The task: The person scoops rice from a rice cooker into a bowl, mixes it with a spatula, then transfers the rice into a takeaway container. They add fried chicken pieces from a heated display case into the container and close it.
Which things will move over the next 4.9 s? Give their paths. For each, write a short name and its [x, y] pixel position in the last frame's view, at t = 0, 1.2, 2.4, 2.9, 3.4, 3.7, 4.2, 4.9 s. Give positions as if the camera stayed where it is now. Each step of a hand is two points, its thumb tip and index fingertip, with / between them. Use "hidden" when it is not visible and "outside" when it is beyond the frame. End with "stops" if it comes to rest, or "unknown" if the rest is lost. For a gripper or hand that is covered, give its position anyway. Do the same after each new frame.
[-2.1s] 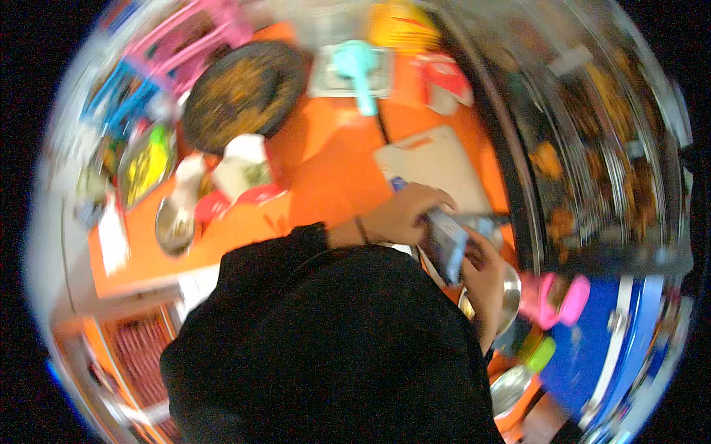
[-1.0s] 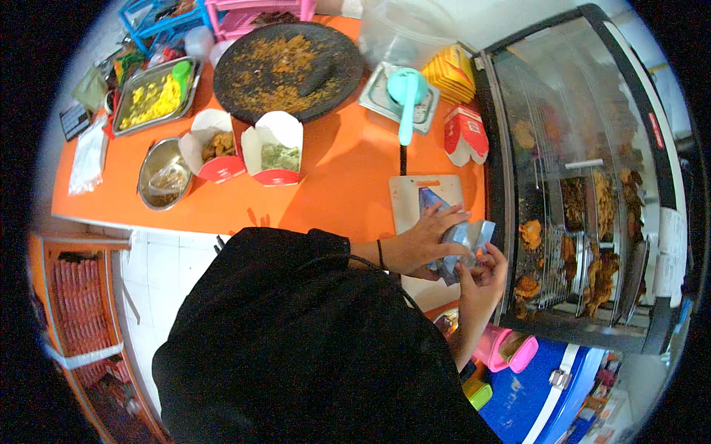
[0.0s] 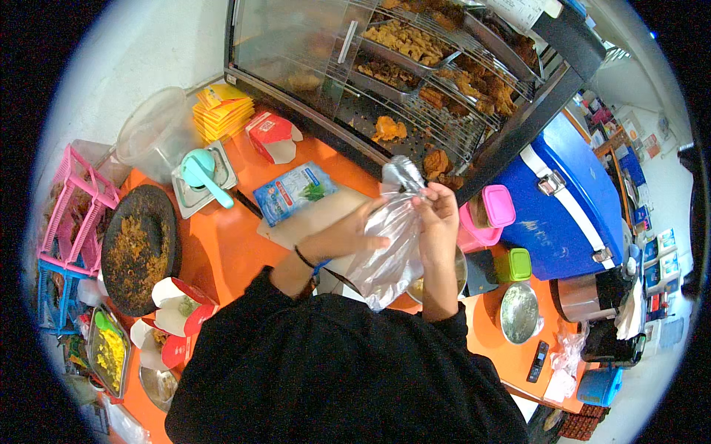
left hand: [382, 230]/[380, 194] [337, 230]/[345, 213] [375, 271]/[393, 237] [383, 272]/[398, 242] [381, 272]/[398, 249] [384, 262]/[405, 233] [392, 157]/[399, 139] [400, 66]/[394, 61]
right hand: [417, 202]/[429, 185] [378, 245]/[383, 244] [402, 217]/[386, 207] [403, 206]/[379, 192] [409, 198]/[377, 179] [422, 164]/[400, 145] [395, 53]/[401, 51] [384, 53]/[392, 60]

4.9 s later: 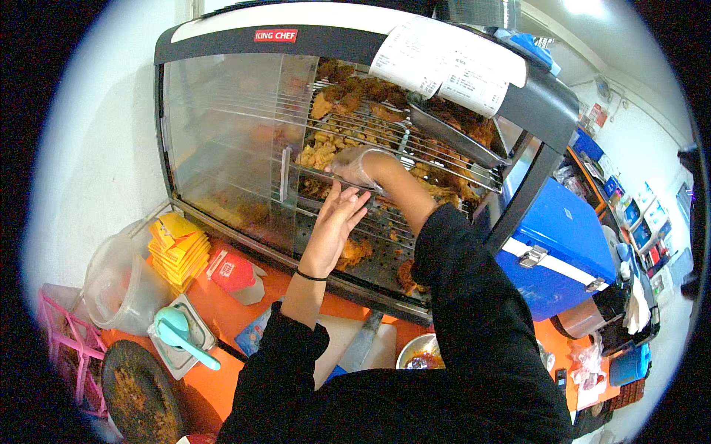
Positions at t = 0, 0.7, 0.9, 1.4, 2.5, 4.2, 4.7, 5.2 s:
handful of fried chicken pieces: [344, 164] [348, 162] [351, 161] [358, 173] [426, 366] stops
left hand: [349, 196]/[340, 180] [353, 198]/[345, 178] [350, 214]/[341, 193] [298, 319]/[297, 301] [276, 338]/[282, 325] [267, 344]/[271, 329] [268, 342]/[276, 332] [271, 349]/[272, 337]
right hand: [326, 169]/[337, 170] [333, 176]/[337, 172] [343, 171]/[347, 165] [341, 184]/[344, 167] [386, 183]/[389, 155] [362, 249]/[360, 237] [442, 315]/[435, 306] [334, 180]/[332, 173]

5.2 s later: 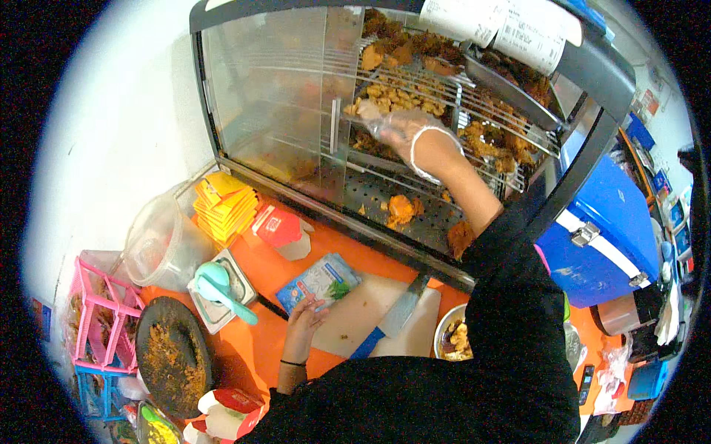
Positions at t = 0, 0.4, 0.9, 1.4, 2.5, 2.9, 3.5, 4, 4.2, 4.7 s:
steel mixing bowl with red sauce: [457, 335] [457, 335] [457, 335] [457, 335] [457, 335] [461, 336] [436, 347] [346, 394] [285, 424] outside
sliding glass door of the display case: [278, 105] [278, 105] [272, 98] [327, 107] [373, 296] stops
handful of fried chicken pieces: [460, 337] [460, 337] [460, 337] [460, 337] [460, 337] [458, 350] [430, 354] [336, 369] [291, 427] outside
left hand: [311, 306]/[314, 294] [322, 235]/[322, 218] [342, 159]/[325, 136] [385, 182]/[372, 155] [443, 310]/[430, 282] [435, 343]/[436, 335] [412, 361]/[417, 345] [356, 388]/[337, 362] [315, 414]/[322, 396] [296, 439]/[283, 416]
right hand: [385, 133]/[383, 127] [373, 114]/[378, 108] [408, 124]/[407, 121] [485, 236]/[482, 230] [454, 338]/[453, 317] [446, 330]/[447, 314] [432, 342]/[427, 330] [359, 361]/[353, 343] [304, 382]/[300, 374] [285, 413]/[274, 402]

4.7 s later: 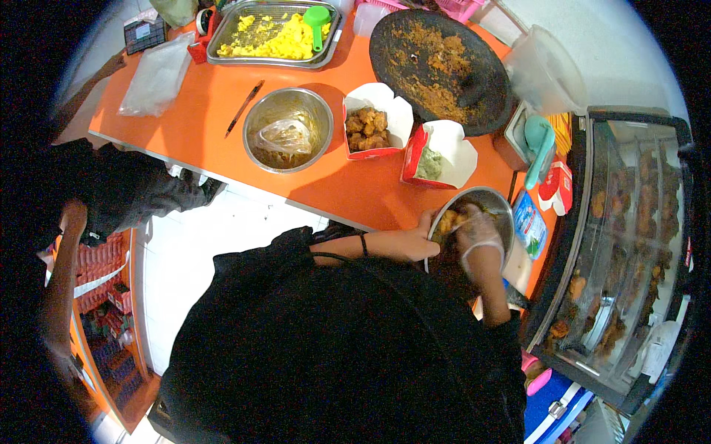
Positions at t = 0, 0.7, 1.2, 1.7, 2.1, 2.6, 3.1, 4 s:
steel mixing bowl with red sauce: [471, 239] [486, 196] [476, 154] [468, 140] [469, 147] [460, 133] [468, 124] [420, 57]
handful of fried chicken pieces: [455, 225] [473, 181] [454, 144] [466, 136] [454, 151] [445, 119] [450, 98] [464, 117]
left hand: [438, 245]/[441, 217] [453, 207]/[459, 191] [428, 164]/[444, 154] [423, 160]/[436, 153] [427, 160]/[438, 145] [419, 155]/[430, 146] [419, 139]/[430, 123] [382, 79]/[389, 72]
right hand: [460, 225]/[463, 207] [476, 215]/[480, 170] [435, 164]/[433, 143] [465, 122]/[456, 102] [460, 133]/[454, 119] [441, 145]/[441, 121] [437, 131]/[425, 95] [452, 129]/[446, 117]

